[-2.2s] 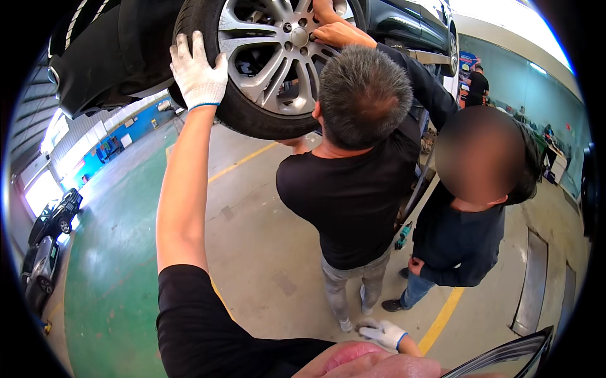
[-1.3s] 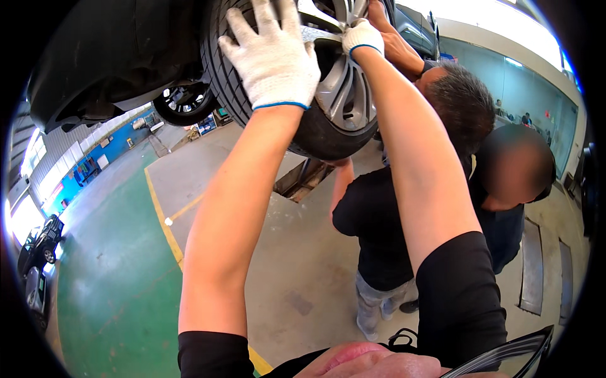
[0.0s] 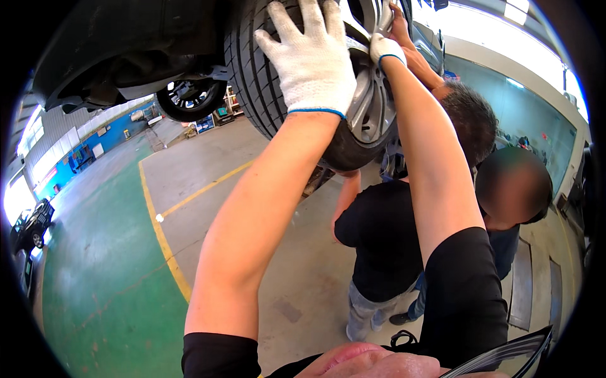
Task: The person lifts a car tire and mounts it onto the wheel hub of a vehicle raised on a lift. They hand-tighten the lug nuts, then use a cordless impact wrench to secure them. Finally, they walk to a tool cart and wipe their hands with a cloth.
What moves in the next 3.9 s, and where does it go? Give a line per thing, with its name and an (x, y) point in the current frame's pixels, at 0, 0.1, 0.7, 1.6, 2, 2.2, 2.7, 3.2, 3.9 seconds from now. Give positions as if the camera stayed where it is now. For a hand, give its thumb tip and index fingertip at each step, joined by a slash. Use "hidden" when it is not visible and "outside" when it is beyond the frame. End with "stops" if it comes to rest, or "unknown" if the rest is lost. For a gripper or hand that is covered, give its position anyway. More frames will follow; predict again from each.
left hand: (348, 26)/outside (358, 26)/outside (346, 23)/outside (326, 66)/(316, 21) (316, 209)/(292, 189) (338, 354)/(326, 350) (462, 321)/(454, 325) (462, 287)/(458, 292) (447, 228)/(440, 233)
right hand: (372, 33)/(377, 44) (386, 36)/(387, 45) (374, 34)/(377, 44) (330, 273)/(325, 276) (444, 359)/(441, 363) (478, 362)/(475, 365) (503, 338)/(501, 341) (517, 293)/(517, 295) (466, 204)/(466, 207)

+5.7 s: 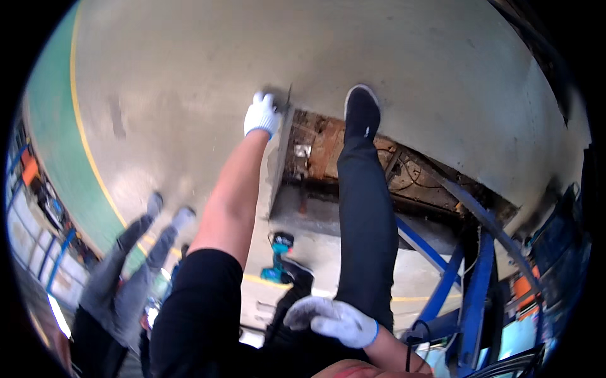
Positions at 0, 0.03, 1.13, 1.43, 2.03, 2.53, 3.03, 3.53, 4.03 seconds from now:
metal lug bolt: hidden hidden hidden (282, 350) outside outside (457, 377) outside hidden
left hand: (272, 112)/(269, 102) (271, 110)/(268, 102) (253, 330)/(254, 324) (288, 352)/(285, 339) outside outside/(419, 376) (459, 377)/(463, 370) outside unknown
right hand: (310, 323)/(289, 314) (309, 324)/(288, 315) (270, 336)/(273, 331) (285, 356)/(282, 348) outside outside outside/(458, 377) outside unknown

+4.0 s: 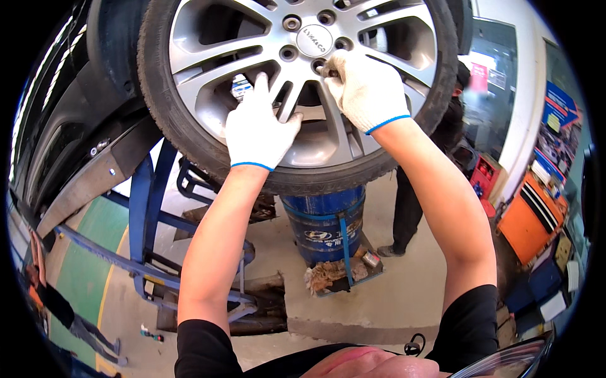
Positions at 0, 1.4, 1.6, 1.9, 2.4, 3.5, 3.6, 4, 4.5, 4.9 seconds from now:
left hand: (297, 116)/(263, 77) (179, 102)/(144, 102) (180, 100)/(143, 100) (175, 99)/(141, 98) (175, 60)/(128, 62) (168, 33)/(146, 21) (167, 31)/(140, 24) (170, 49)/(151, 46) (298, 104)/(268, 66) (300, 98)/(268, 65)
right hand: (331, 72)/(334, 66) (443, 68)/(460, 69) (442, 74)/(461, 74) (441, 78)/(459, 78) (439, 76)/(458, 79) (443, 77)/(461, 78) (442, 76)/(461, 78) (437, 75)/(458, 77) (438, 75)/(460, 74) (344, 77)/(341, 59)

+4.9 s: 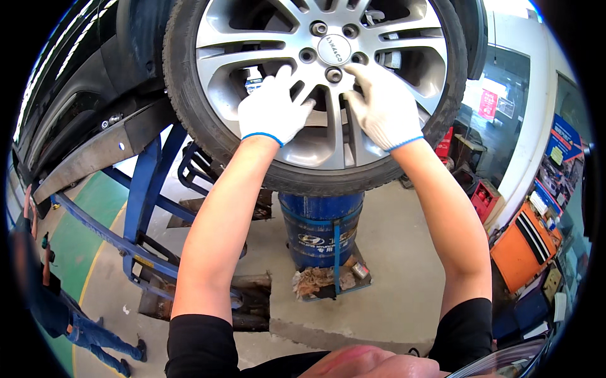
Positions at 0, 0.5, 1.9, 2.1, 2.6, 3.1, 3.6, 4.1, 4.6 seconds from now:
left hand: (311, 102)/(285, 68) (311, 102)/(292, 77) (312, 101)/(294, 79) (312, 104)/(294, 81) (316, 103)/(298, 80) (313, 102)/(295, 77) (311, 104)/(287, 72) (310, 102)/(289, 71) (311, 100)/(294, 77)
right hand: (354, 87)/(352, 70) (336, 76)/(345, 73) (339, 75)/(352, 74) (339, 75)/(355, 78) (344, 74)/(364, 82) (353, 68)/(374, 71) (345, 81)/(357, 85) (341, 74)/(342, 69) (337, 69)/(348, 71)

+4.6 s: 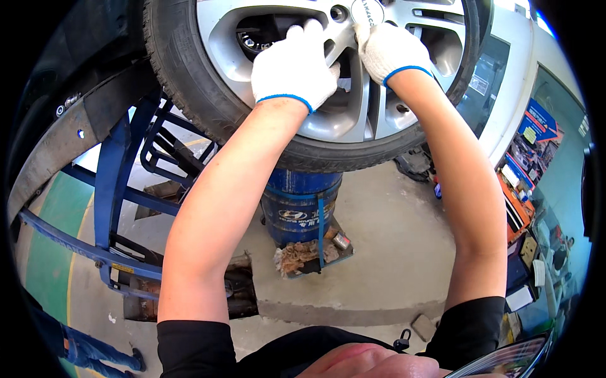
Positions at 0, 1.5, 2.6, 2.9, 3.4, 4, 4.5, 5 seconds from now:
left hand: (332, 63)/(312, 34) (334, 61)/(315, 37) (331, 66)/(316, 35) (334, 66)/(317, 32) (332, 64)/(311, 28) (334, 63)/(317, 30) (330, 62)/(308, 25) (337, 65)/(295, 27)
right hand: (364, 33)/(371, 36) (357, 40)/(382, 38) outside outside outside outside (405, 6)/(414, 10) outside

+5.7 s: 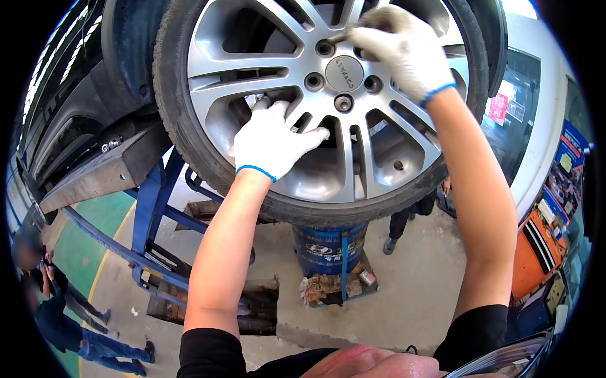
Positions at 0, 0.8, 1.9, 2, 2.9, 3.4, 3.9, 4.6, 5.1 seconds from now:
left hand: (323, 135)/(288, 104) (314, 133)/(280, 115) (318, 136)/(288, 121) (319, 136)/(288, 121) (326, 127)/(291, 101) (326, 123)/(297, 104) (328, 124)/(300, 105) (328, 123)/(302, 104) (332, 122)/(308, 102)
right hand: (357, 36)/(363, 28) (454, 142)/(472, 139) (461, 131)/(466, 130) (462, 130)/(467, 129) (442, 114)/(436, 90) (338, 48)/(338, 31) (330, 44)/(340, 36) (335, 45)/(350, 54) (345, 46)/(354, 46)

